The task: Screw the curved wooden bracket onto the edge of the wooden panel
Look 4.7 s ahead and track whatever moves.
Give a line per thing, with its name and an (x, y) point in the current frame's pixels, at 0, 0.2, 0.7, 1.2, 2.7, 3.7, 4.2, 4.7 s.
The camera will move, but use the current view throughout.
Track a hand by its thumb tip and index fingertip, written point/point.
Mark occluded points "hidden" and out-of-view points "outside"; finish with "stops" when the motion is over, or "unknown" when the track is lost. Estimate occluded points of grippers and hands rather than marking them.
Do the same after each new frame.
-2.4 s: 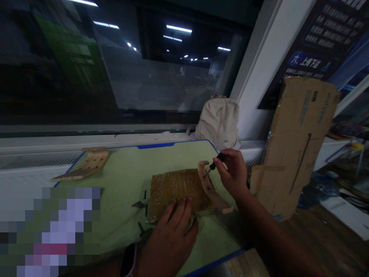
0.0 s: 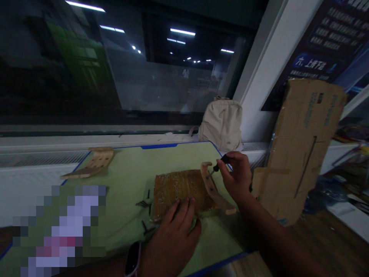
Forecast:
right hand: (219, 161)/(225, 157) (220, 163)/(218, 158) (216, 165)/(215, 155) (218, 164)/(218, 156) (217, 164)/(216, 155) (217, 164)/(213, 153) (219, 163)/(217, 155) (217, 164)/(220, 157)

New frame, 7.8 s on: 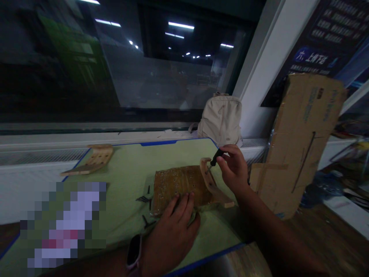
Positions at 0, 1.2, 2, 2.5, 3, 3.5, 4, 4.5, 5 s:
right hand: (217, 157)/(220, 151) (216, 157)/(221, 150) (219, 157)/(215, 148) (220, 157)/(215, 147) (220, 157)/(219, 152) (218, 159)/(216, 151) (217, 159)/(214, 149) (214, 166)/(210, 155) (218, 160)/(214, 153)

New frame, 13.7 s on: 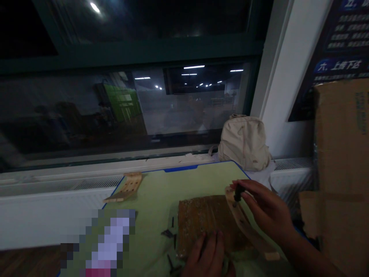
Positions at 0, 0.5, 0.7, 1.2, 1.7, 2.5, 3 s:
black-handled screwdriver: (238, 192) (238, 191) (245, 189) (245, 191) (244, 188) (239, 192) (241, 191)
left hand: (232, 262)/(221, 238) (232, 262)/(226, 247) outside/(230, 263) outside/(232, 266) outside/(231, 266) outside/(231, 266) outside/(232, 266)
right hand: (242, 192)/(237, 183) (244, 189)/(236, 179) (243, 183)/(246, 175) (245, 183)/(251, 175) (241, 183)/(247, 172) (243, 192)/(235, 179) (245, 191)/(236, 175)

